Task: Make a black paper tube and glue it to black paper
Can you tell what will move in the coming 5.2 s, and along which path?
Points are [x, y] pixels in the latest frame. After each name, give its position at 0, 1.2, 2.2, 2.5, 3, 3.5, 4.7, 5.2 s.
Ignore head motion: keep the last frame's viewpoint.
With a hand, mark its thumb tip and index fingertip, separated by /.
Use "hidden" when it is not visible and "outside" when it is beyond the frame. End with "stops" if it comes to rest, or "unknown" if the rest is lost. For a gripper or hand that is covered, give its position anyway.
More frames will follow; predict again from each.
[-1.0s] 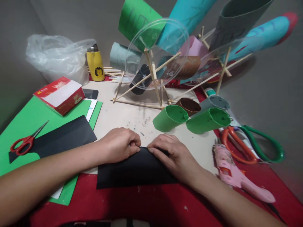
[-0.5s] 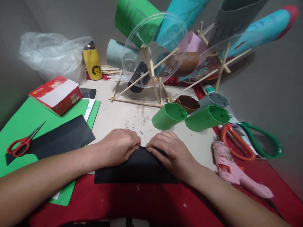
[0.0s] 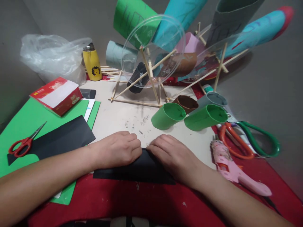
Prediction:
black paper strip for tube: [135, 167] [136, 168] [131, 166] [129, 165] [132, 166] [134, 167] [132, 167] [130, 167]
left hand: [138, 150]/[133, 154] [129, 154]/[140, 152] [126, 151]/[132, 149] [119, 150]/[119, 150] [125, 148]/[125, 151] [127, 148]/[125, 153] [116, 157]/[115, 159] [109, 160]/[113, 160]
right hand: [152, 150]/[147, 153] [170, 163]/[154, 155] [146, 152]/[135, 145] [149, 152]/[138, 147] [142, 150]/[136, 147] [139, 149]/[137, 151] [141, 157]/[135, 154] [144, 159]/[132, 152]

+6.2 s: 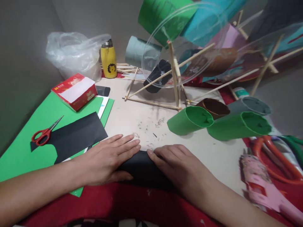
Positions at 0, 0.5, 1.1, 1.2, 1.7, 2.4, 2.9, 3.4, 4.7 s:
black paper strip for tube: [144, 169] [150, 171] [165, 173] [166, 175] [154, 187] [150, 192] [163, 185] [179, 165] [165, 179]
left hand: [132, 178]/[143, 149] [137, 188]/[145, 150] [153, 190]/[160, 155] [160, 177]/[162, 154] [162, 166]/[157, 173] [160, 172]/[161, 180] [155, 163]/[150, 168] [145, 123]/[133, 128] [161, 143]/[157, 144]
right hand: [160, 161]/[147, 155] [176, 164]/[158, 155] [178, 157]/[177, 159] [177, 157]/[177, 163] [182, 155]/[176, 162] [170, 175]/[173, 187] [180, 168]/[194, 185] [207, 153]/[213, 171] [173, 159]/[185, 175]

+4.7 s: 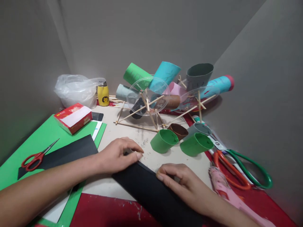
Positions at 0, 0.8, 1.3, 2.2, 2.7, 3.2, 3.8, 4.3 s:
black paper strip for tube: [151, 192] [142, 189] [150, 161] [148, 157] [152, 154] [147, 150] [148, 150] [140, 158]
left hand: [145, 158]/[143, 160] [134, 159]/[128, 163] [120, 121]/[117, 125] [139, 186]/[151, 173] [150, 175]/[155, 163] [151, 183]/[148, 143] [145, 162]/[136, 134] [143, 151]/[140, 157]
right hand: [156, 173]/[167, 188] [157, 176]/[168, 189] [167, 160]/[171, 171] [175, 166]/[174, 146] [167, 173]/[158, 167] [160, 168]/[160, 182] [159, 162]/[161, 178] [156, 169]/[158, 183]

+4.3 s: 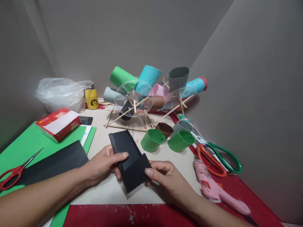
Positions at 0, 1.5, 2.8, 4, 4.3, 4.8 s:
black paper strip for tube: [130, 161] [140, 176] [137, 177] [137, 180] [141, 179] [137, 185]
left hand: [132, 154]/[130, 160] [125, 172]/[141, 157] [137, 185]/[123, 191] [140, 178]/[131, 183] [132, 175]/[129, 185] [129, 174]/[126, 184]
right hand: [145, 170]/[148, 183] [147, 166]/[149, 181] [141, 177]/[139, 163] unknown

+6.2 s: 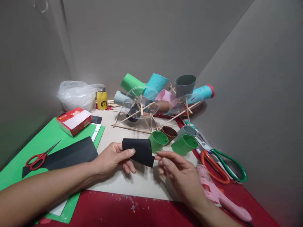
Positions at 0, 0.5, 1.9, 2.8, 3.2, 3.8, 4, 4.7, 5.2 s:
black paper strip for tube: [138, 152] [141, 155] [184, 156] [177, 155] [163, 161] [143, 160] [143, 161] [144, 161] [146, 162]
left hand: [138, 150]/[136, 158] [138, 150]/[142, 158] [143, 165]/[141, 170] [142, 168]/[141, 174] [143, 175]/[146, 170] [138, 165]/[133, 178] [140, 161]/[136, 173] [138, 155]/[138, 164] [141, 159]/[138, 167]
right hand: [160, 159]/[156, 155] [153, 163]/[150, 160] [196, 162]/[192, 163] [187, 160]/[186, 163] [175, 164]/[172, 169] [149, 163]/[146, 162] [149, 164]/[147, 164] [148, 166]/[149, 173] [151, 167]/[154, 176]

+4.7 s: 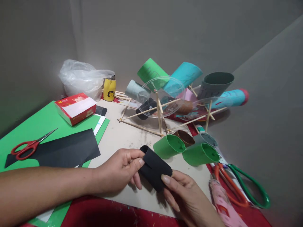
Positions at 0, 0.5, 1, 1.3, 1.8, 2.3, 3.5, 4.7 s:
black paper strip for tube: [155, 168] [158, 171] [157, 168] [157, 168] [157, 169] [157, 164] [162, 168] [150, 168]
left hand: [152, 162]/[148, 171] [156, 169]/[148, 176] [155, 161]/[144, 171] [156, 164]/[144, 170] [155, 163]/[146, 173] [156, 168]/[152, 173] [148, 166]/[147, 146] [145, 181]/[149, 176]
right hand: [159, 176]/[158, 183] [164, 178]/[165, 188] [160, 178]/[158, 187] [161, 175]/[163, 193] [160, 176]/[160, 190] [160, 174]/[162, 189] [175, 187]/[163, 183] [154, 184]/[145, 182]

